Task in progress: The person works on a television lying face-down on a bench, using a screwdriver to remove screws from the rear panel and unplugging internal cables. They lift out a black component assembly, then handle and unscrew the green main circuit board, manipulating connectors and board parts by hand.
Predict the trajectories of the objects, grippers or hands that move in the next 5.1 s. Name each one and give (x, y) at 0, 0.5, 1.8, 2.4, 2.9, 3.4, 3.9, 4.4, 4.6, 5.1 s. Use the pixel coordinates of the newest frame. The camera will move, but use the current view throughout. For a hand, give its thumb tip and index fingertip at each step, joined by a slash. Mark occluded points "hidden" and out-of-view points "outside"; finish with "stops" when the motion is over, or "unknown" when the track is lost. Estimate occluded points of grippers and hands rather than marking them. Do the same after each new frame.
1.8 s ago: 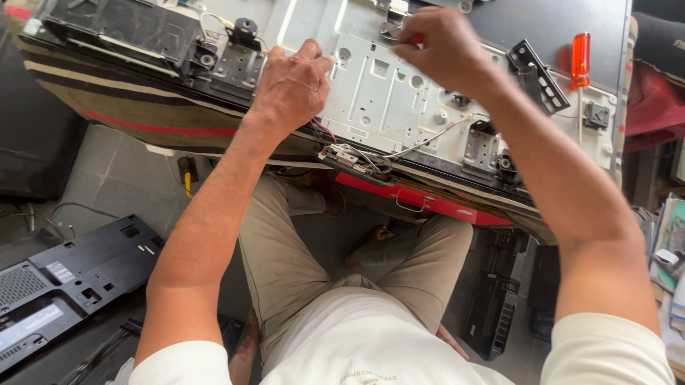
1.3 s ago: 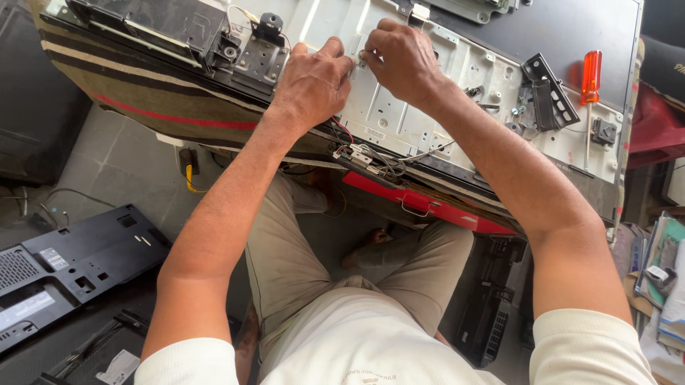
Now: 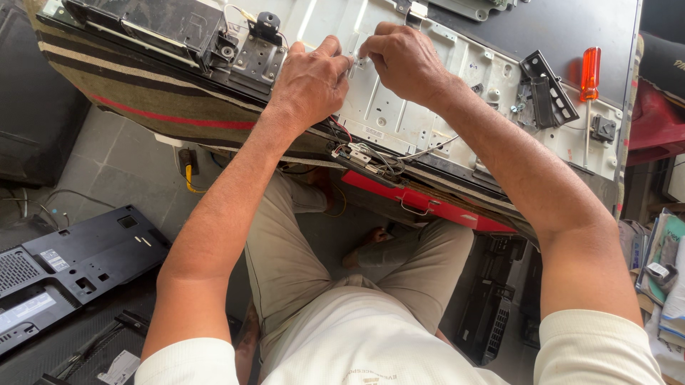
small red-handled screwdriver: hidden hidden (394, 36) (390, 41) (390, 39) (386, 40) (382, 37) (382, 36) (381, 36) (376, 33)
right hand: (375, 52)/(362, 56) (373, 56)/(361, 58) (391, 38)/(391, 34) (387, 42)/(386, 41) (387, 38)/(386, 38) (384, 38)/(385, 37) (382, 36)/(383, 35) (380, 34)/(385, 35) (378, 33)/(384, 34) (367, 27)/(379, 31)

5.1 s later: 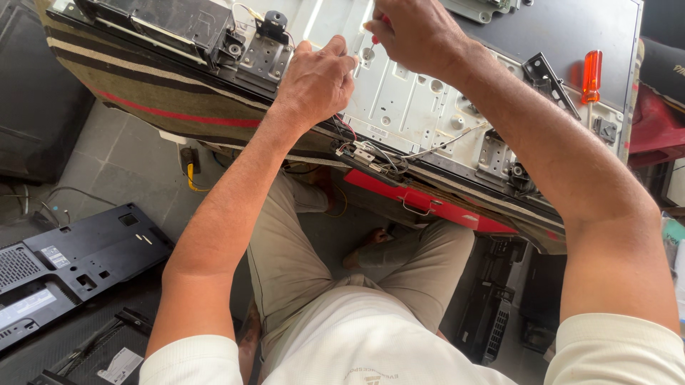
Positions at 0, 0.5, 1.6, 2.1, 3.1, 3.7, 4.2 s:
right hand: (368, 28)/(380, 32) (372, 38)/(386, 34) (376, 38)/(389, 28) (377, 38)/(396, 32) (367, 47)/(387, 35) (364, 38)/(388, 35) (374, 31)/(392, 34)

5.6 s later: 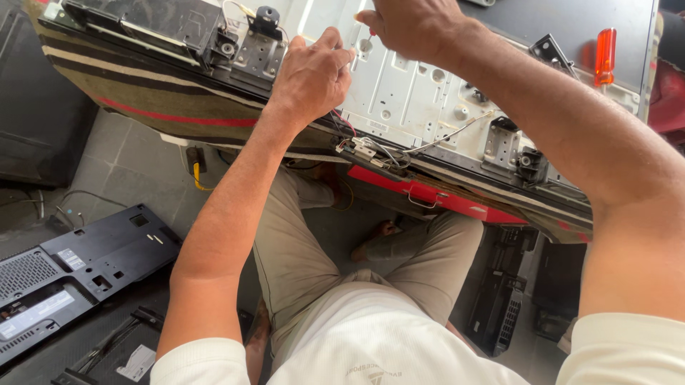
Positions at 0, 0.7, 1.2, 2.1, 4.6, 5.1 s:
left hand: (346, 65)/(351, 55) (339, 65)/(352, 55) (333, 63)/(351, 56) (331, 61)/(351, 56) (331, 43)/(341, 34) (361, 143)/(366, 122)
right hand: (362, 24)/(387, 27) (375, 29)/(387, 26) (367, 29)/(384, 34) (382, 29)/(379, 22) unknown

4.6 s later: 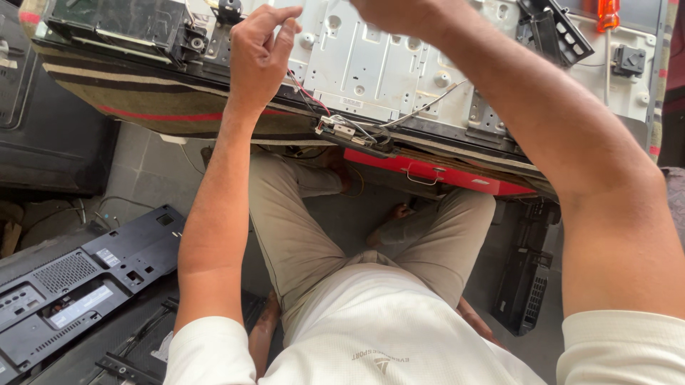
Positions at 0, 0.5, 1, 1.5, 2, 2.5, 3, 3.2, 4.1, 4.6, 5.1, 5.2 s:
small red-handled screwdriver: hidden hidden (497, 42) (499, 29) (445, 65) (429, 78) (421, 82) (423, 84) (441, 96) (436, 110) (495, 42) (508, 28)
small black plastic bracket: (471, 57) (471, 57) (470, 57) (462, 43) (413, 82) (409, 106) (406, 112) (406, 113) (407, 108) (408, 104) (407, 109) (407, 109)
left hand: (292, 22)/(301, 11) (330, 119)/(332, 97) (350, 148)/(342, 144) (369, 148)/(362, 142) (383, 138)/(388, 124) (392, 138)/(390, 133) (393, 140)/(392, 134) (390, 150)/(392, 134) (396, 138)/(390, 117) (406, 121)/(402, 107) (393, 127)/(388, 107) (378, 124)/(375, 106)

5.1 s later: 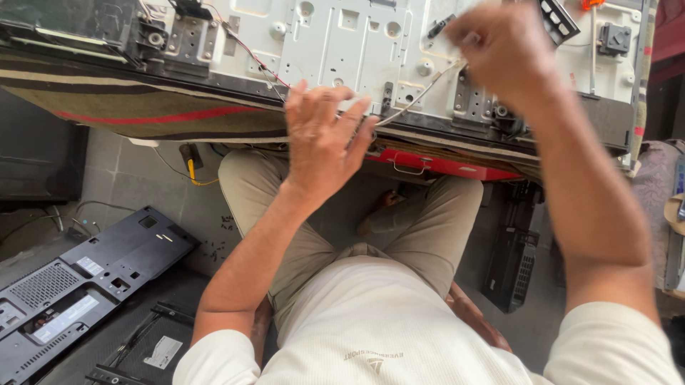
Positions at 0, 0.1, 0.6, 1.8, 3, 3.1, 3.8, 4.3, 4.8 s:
small red-handled screwdriver: (476, 24) (488, 7) hidden hidden hidden hidden hidden (305, 79) (356, 116)
small black plastic bracket: (440, 27) (440, 27) (440, 23) (295, 73) (303, 59) (305, 58) (288, 73) (275, 84) (284, 66)
left hand: (372, 119)/(366, 98) (356, 117)/(352, 98) (272, 93)/(273, 81) (282, 103)/(284, 85) (254, 74)/(267, 63) (256, 72)/(270, 61) (267, 83)/(270, 80) (277, 92)/(269, 80) (286, 89)/(283, 70)
right hand: (446, 41)/(439, 37) (459, 23)/(457, 18) (450, 25)/(444, 18) (305, 68)/(301, 63) (313, 62)/(305, 54) (316, 61)/(308, 54) (299, 78)/(286, 77) (295, 87)/(275, 79) (313, 63)/(295, 55)

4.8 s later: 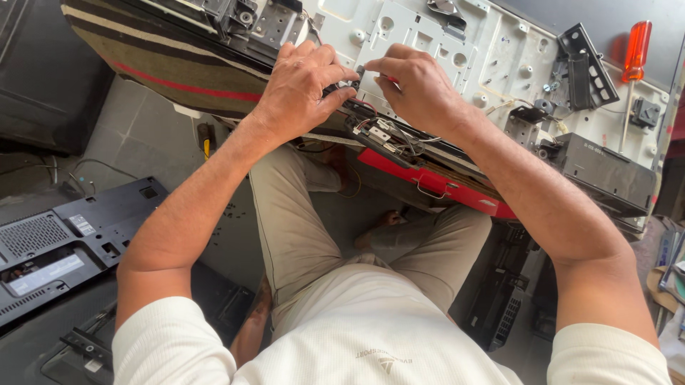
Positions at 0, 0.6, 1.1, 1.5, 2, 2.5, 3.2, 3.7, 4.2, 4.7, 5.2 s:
small red-handled screwdriver: (411, 135) (449, 181) (417, 174) (433, 187) (486, 119) (475, 129) (469, 134) (468, 139) (477, 144) (464, 157) (455, 162)
black oblong module with wires: (382, 139) (382, 139) (382, 140) (383, 154) (418, 81) (410, 98) (404, 106) (403, 109) (399, 112) (396, 116) (394, 119)
left hand: (353, 96)/(354, 78) (338, 87)/(349, 76) (335, 86)/(352, 73) (334, 89)/(355, 73) (348, 49)/(356, 25) (345, 68)/(360, 46) (358, 86)/(366, 54) (360, 99)/(367, 68) (354, 100)/(362, 71) (351, 106)/(361, 77) (347, 109)/(360, 81)
right hand: (382, 78)/(368, 68) (426, 167)/(436, 162) (397, 169)/(409, 150) (408, 179)/(408, 172) (453, 111)/(453, 101) (450, 122)/(450, 116) (442, 127)/(441, 120) (439, 133)/(438, 128) (447, 134)/(456, 120) (437, 143)/(450, 124) (433, 146)/(448, 125)

